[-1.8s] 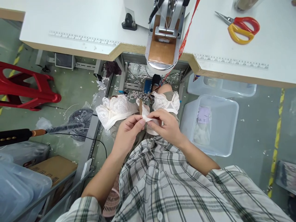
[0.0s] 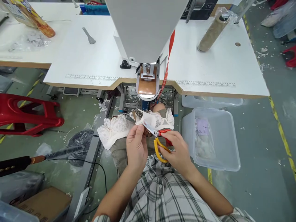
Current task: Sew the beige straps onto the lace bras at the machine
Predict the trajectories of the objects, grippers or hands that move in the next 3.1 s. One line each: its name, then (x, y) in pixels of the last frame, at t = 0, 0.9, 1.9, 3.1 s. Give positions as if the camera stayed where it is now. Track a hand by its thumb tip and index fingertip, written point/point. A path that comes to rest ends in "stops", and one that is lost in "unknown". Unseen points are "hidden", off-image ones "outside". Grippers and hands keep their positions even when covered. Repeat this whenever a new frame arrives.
right hand: (159, 143)/(159, 134) (161, 141)/(160, 134) (165, 141)/(163, 133) (161, 142)/(158, 134)

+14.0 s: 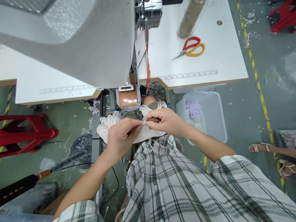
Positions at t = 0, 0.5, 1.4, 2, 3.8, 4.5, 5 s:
white lace bra with beige strap: (149, 127) (152, 126) (136, 113) (130, 112) (158, 104) (146, 102) (138, 113)
left hand: (139, 124)/(143, 124) (142, 124)/(143, 126) (112, 108)/(125, 95) (109, 103)/(126, 102) (124, 105)/(125, 96) (122, 101)/(124, 97) (122, 112)/(125, 113)
right hand: (147, 123)/(147, 127) (148, 126)/(148, 129) (128, 96)/(140, 95) (133, 99)/(125, 97) (134, 81)/(123, 77) (139, 82)/(128, 74) (141, 107)/(143, 110)

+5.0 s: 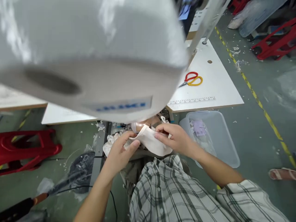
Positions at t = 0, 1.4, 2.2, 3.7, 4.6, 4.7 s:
red and yellow scissors: (191, 80) (191, 80) (195, 76) (153, 145) (150, 148) (149, 147)
white lace bra with beige strap: (152, 139) (143, 148) (164, 147) (148, 150) (145, 150) (145, 150)
left hand: (140, 139)/(140, 139) (121, 151)/(126, 155) (141, 147)/(140, 153) (137, 140)/(139, 147) (136, 139)/(137, 144) (135, 139)/(136, 144)
right hand: (154, 135)/(155, 137) (126, 148)/(122, 145) (198, 79)/(190, 76) (154, 147)/(150, 140) (150, 151)/(147, 142) (149, 151)/(146, 142)

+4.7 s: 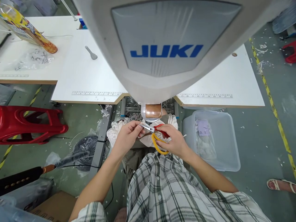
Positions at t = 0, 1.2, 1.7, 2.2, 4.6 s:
red and yellow scissors: (158, 135) hidden hidden (199, 87) (199, 87)
white lace bra with beige strap: (154, 137) hidden hidden (160, 151) (169, 119)

